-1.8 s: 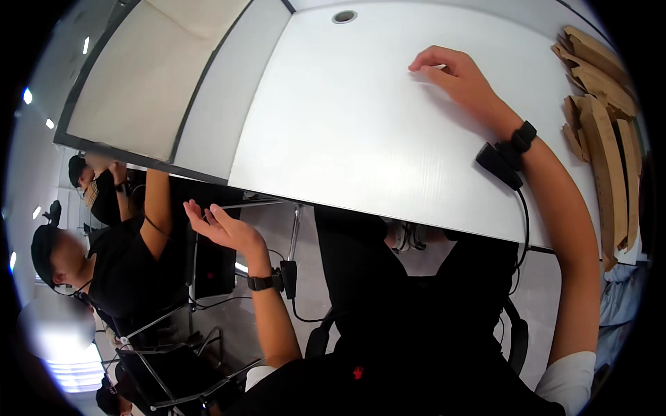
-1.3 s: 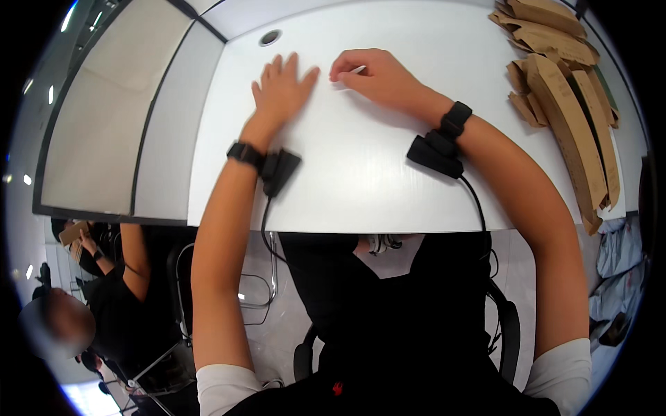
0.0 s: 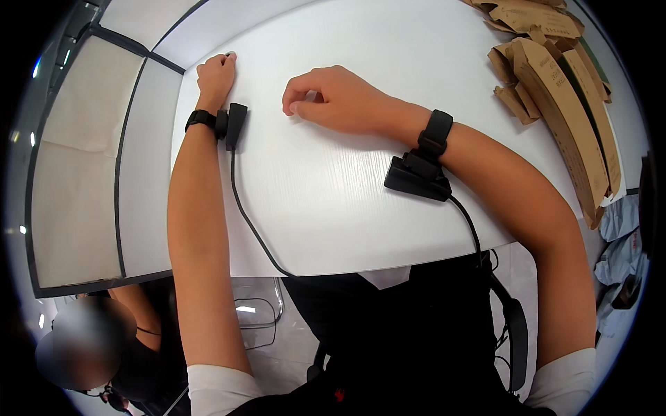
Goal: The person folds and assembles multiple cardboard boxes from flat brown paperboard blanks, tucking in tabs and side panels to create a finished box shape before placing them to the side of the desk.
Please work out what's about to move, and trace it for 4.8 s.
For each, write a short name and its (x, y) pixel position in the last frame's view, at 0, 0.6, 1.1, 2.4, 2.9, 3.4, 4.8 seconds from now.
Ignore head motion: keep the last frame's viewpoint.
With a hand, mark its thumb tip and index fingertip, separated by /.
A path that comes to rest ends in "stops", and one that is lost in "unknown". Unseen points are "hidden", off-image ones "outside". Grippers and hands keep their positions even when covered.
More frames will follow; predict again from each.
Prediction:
brown and green cardboard box: (562, 123) (562, 123) (556, 94) (345, 61) (299, 75) (285, 46) (273, 45)
left hand: (233, 56)/(230, 67) (234, 54)/(232, 52) (245, 52)/(241, 38) (309, 61)/(296, 39) (255, 59)/(234, 36) (282, 70)/(245, 35) (272, 67)/(245, 58)
right hand: (295, 110)/(293, 113) (345, 64)/(329, 42) (572, 147)/(598, 103) (349, 52)/(327, 31) (319, 25)/(330, 10) (291, 47)/(294, 21) (303, 52)/(279, 20)

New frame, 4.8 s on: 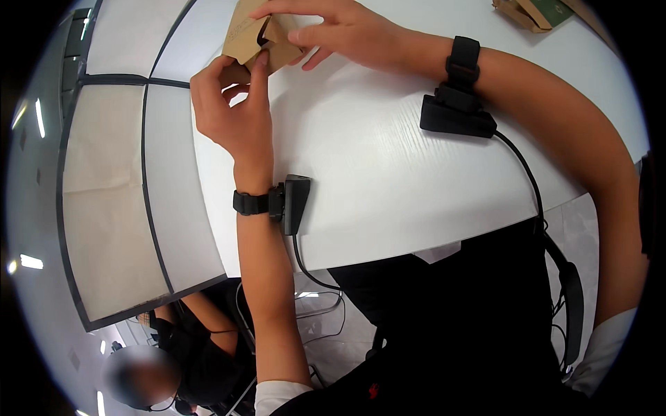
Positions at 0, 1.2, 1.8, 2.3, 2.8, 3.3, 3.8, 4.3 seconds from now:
brown and green cardboard box: (260, 37) (269, 33) (276, 33) (276, 29) (263, 38) (271, 40) stops
left hand: (266, 59)/(235, 58) (267, 63)/(257, 54) (281, 61)/(273, 49) (279, 61)/(269, 45) (285, 61)/(248, 36) (295, 69)/(241, 45) (266, 57)/(244, 48) (275, 60)/(240, 36)
right hand: (290, 35)/(256, 11) (278, 31)/(264, 11) (286, 24)/(281, 9) (286, 22)/(282, 9) (289, 36)/(267, 1) (300, 47)/(246, 23) (305, 54)/(248, 26) (301, 48)/(249, 3)

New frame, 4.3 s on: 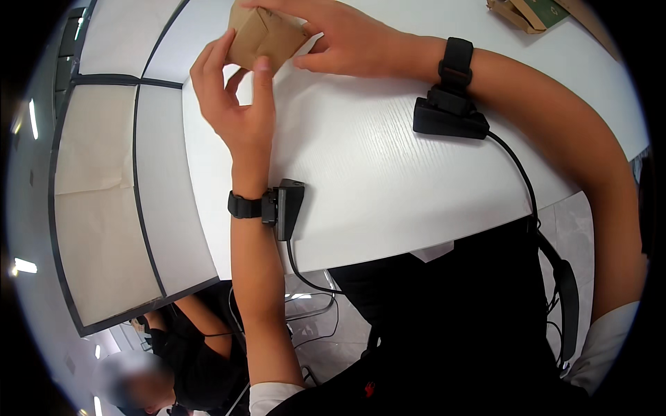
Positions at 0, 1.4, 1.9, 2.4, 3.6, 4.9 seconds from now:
brown and green cardboard box: (265, 36) (141, 334) hidden hidden hidden hidden
brown and green cardboard box: hidden hidden hidden hidden outside (271, 5)
left hand: (270, 57)/(235, 32) (160, 340)/(160, 354) (195, 272)/(171, 284) (287, 124)/(270, 101) (246, 48)/(249, 41) (255, 51)/(258, 40)
right hand: (296, 45)/outside (319, 49)/(288, 21) (316, 50)/(286, 23) (312, 39)/(281, 3) unknown

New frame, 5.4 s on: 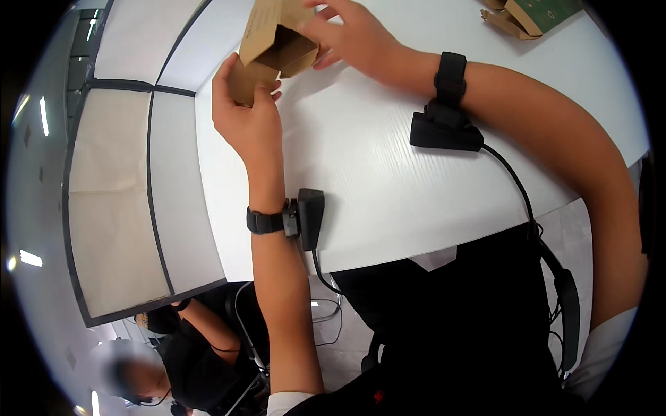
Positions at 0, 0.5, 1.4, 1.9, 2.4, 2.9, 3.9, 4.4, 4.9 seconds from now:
brown and green cardboard box: (276, 44) (211, 102) (261, 55) (254, 68) (261, 73) (260, 76) (273, 57) (255, 56) (259, 41)
left hand: (267, 80)/(244, 55) (294, 78)/(227, 47) (269, 71)/(259, 54) (258, 61)/(259, 66) (224, 71)/(247, 69) (218, 73)/(243, 71) (308, 85)/(286, 60) (285, 67)/(271, 71) (282, 62)/(269, 52)
right hand: (295, 28)/(301, 9) (293, 54)/(273, 4) (287, 63)/(260, 32) (297, 48)/(282, 17) (303, 38)/(292, 38) (301, 31)/(298, 33) (300, 9)/(296, 22) (284, 45)/(268, 22) (280, 54)/(260, 16)

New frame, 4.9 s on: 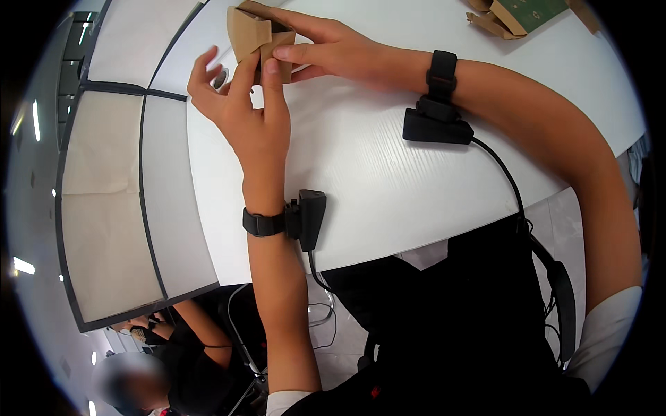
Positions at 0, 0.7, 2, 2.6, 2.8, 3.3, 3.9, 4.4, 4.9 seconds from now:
brown and green cardboard box: (259, 40) (254, 52) (257, 53) (273, 44) (273, 47) (264, 54) (267, 62) stops
left hand: (274, 65)/(261, 55) (262, 68)/(257, 56) (241, 80)/(243, 53) (265, 66)/(249, 45) (272, 65)/(250, 44) (276, 64)/(256, 51) (251, 67)/(244, 54) stops
right hand: (273, 57)/(253, 20) (272, 63)/(253, 32) (271, 63)/(258, 24) (283, 43)/(265, 17) (279, 36)/(264, 20) (276, 59)/(252, 30) (279, 81)/(245, 32) (280, 79)/(244, 37) (279, 83)/(243, 40)

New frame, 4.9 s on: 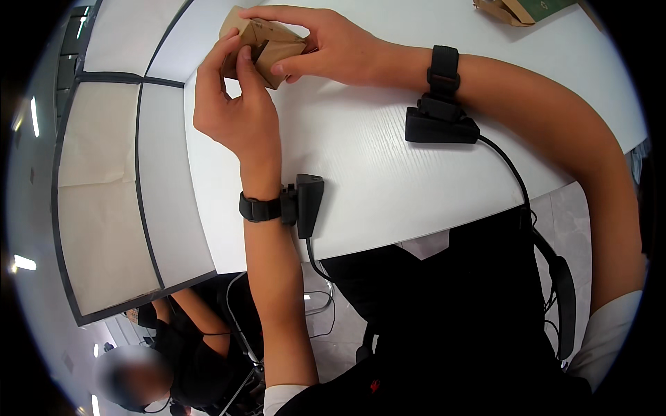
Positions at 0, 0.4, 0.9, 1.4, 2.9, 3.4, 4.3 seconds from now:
brown and green cardboard box: (261, 47) (265, 40) (260, 42) (260, 35) (250, 40) (260, 37) (262, 41)
left hand: (243, 50)/(238, 37) (253, 60)/(234, 25) (283, 63)/(230, 25) (282, 56)/(222, 16) (279, 54)/(214, 23) (245, 52)/(231, 21) (247, 48)/(230, 32)
right hand: (277, 64)/(240, 21) (276, 70)/(242, 13) (283, 53)/(239, 13) (285, 54)/outside (273, 44)/(248, 6) (277, 37)/outside (285, 47)/(247, 2)

